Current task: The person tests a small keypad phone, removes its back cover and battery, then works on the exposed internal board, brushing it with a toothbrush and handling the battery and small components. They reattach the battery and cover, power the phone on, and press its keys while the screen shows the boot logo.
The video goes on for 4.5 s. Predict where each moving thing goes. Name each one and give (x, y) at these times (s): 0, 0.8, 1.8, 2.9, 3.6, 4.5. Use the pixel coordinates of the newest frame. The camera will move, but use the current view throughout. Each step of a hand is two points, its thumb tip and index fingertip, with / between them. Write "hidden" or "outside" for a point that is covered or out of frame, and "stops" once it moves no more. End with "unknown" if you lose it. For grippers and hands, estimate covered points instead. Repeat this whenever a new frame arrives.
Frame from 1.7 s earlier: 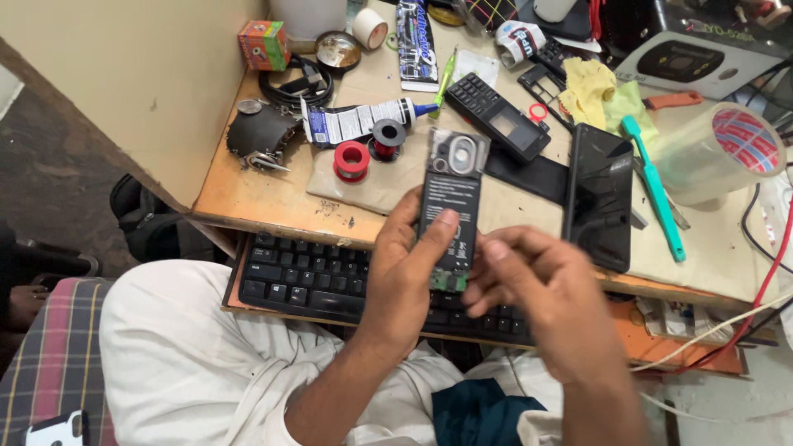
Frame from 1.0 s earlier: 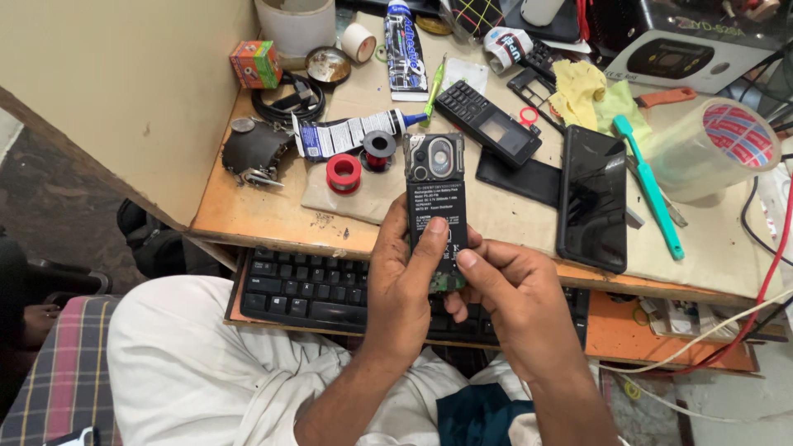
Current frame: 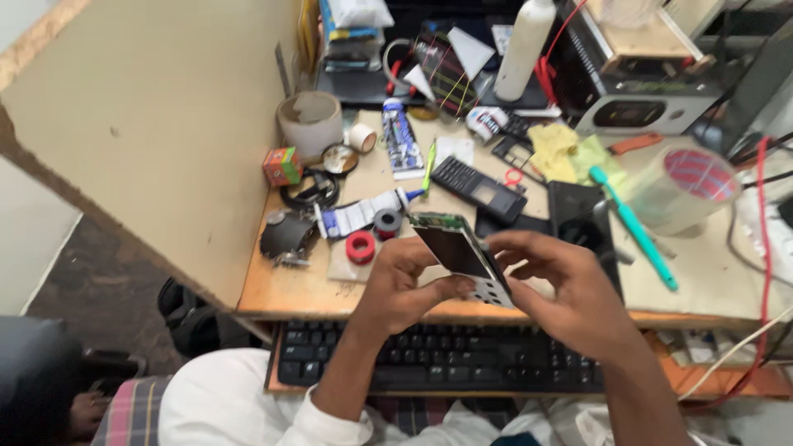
keypad phone board with screen and battery: (462, 258) (529, 234) (550, 243) (514, 248) (529, 250) (537, 249)
left hand: (471, 290)/(478, 270) (511, 278)/(500, 274) (522, 290)/(513, 281) (487, 283)/(485, 270) (492, 284)/(485, 254) (501, 288)/(497, 243)
right hand: (504, 290)/(491, 249) (509, 297)/(572, 202) (513, 291)/(601, 210) (497, 275)/(539, 227) (522, 265)/(515, 222) (528, 272)/(514, 223)

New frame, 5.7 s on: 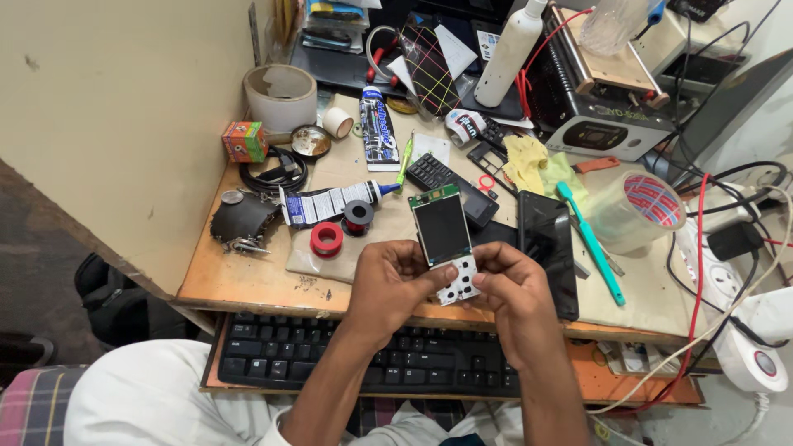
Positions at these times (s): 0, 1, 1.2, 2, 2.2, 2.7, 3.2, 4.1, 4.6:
left hand: (453, 272)/(450, 268) (459, 278)/(450, 277) (459, 281)/(451, 277) (460, 280)/(450, 276) (460, 281)/(450, 276) (460, 280)/(452, 277) (461, 279)/(451, 277) (450, 265)/(445, 263) (440, 253)/(437, 252)
right hand: (480, 276)/(472, 260) (476, 276)/(476, 263) (475, 278)/(476, 264) (475, 277)/(478, 267) (474, 277)/(478, 266) (475, 277)/(478, 266) (475, 276)/(477, 267) (485, 249)/(473, 241) (457, 289)/(455, 282)

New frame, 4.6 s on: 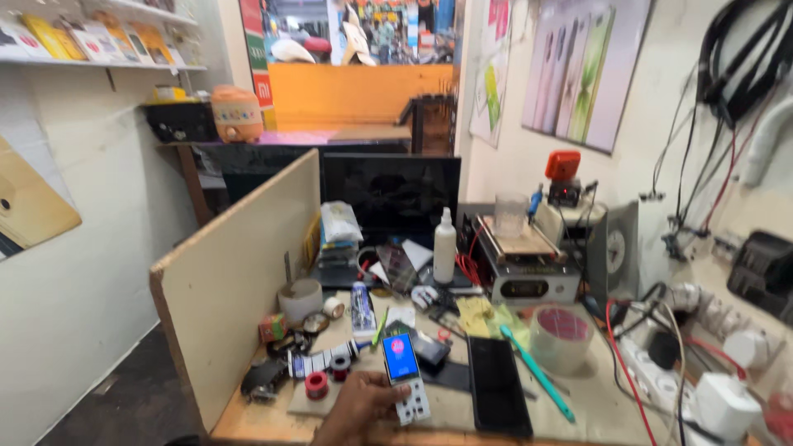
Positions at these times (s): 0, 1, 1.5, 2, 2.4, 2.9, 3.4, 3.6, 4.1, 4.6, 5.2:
yellow cleaning cloth: (475, 315) (475, 315) (475, 315) (475, 315) (475, 315) (475, 315) (475, 315) (475, 315) (475, 315) (481, 319) (419, 344)
left hand: (406, 389)/(406, 392) (421, 384)/(406, 392) (417, 385)/(410, 389) (413, 385)/(408, 389) (411, 388)/(406, 393) (416, 391)/(409, 396) stops

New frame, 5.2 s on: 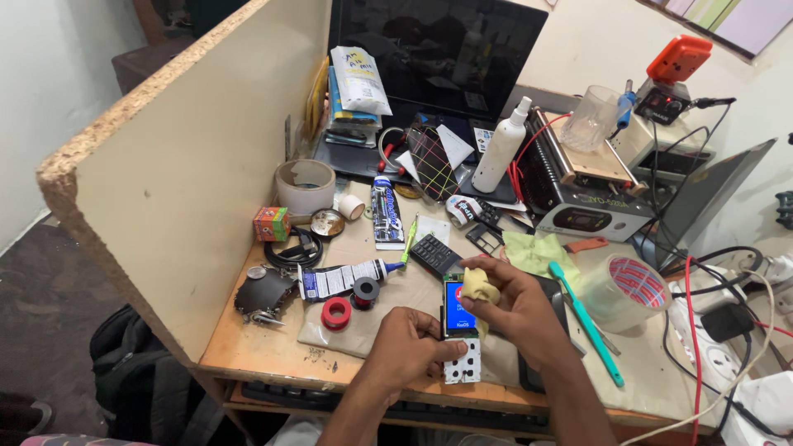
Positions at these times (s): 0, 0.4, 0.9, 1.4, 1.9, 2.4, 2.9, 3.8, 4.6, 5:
keypad phone board with screen and battery: (461, 330) (462, 331) (463, 333) (463, 332) (463, 333) (462, 332) (462, 326) (447, 312) (426, 305) (439, 309)
yellow cleaning cloth: (478, 291) (481, 292) (478, 282) (485, 287) (482, 284) (479, 306) (521, 274) (521, 284) stops
left hand: (464, 349)/(456, 348) (463, 354)/(455, 351) (465, 353)/(456, 351) (464, 354)/(456, 351) (463, 352)/(456, 349) (464, 352)/(456, 351) (462, 349)/(454, 352) (454, 330)/(447, 333) (432, 322)/(428, 316) (443, 327)/(437, 324)
right hand: (465, 305)/(463, 272) (465, 304)/(464, 277) (462, 295)/(459, 276) (470, 300)/(463, 278) (469, 299)/(462, 276) (469, 322)/(473, 263) (515, 268)/(547, 227) (497, 363)/(490, 337) (503, 374)/(504, 352) (498, 373)/(501, 354)

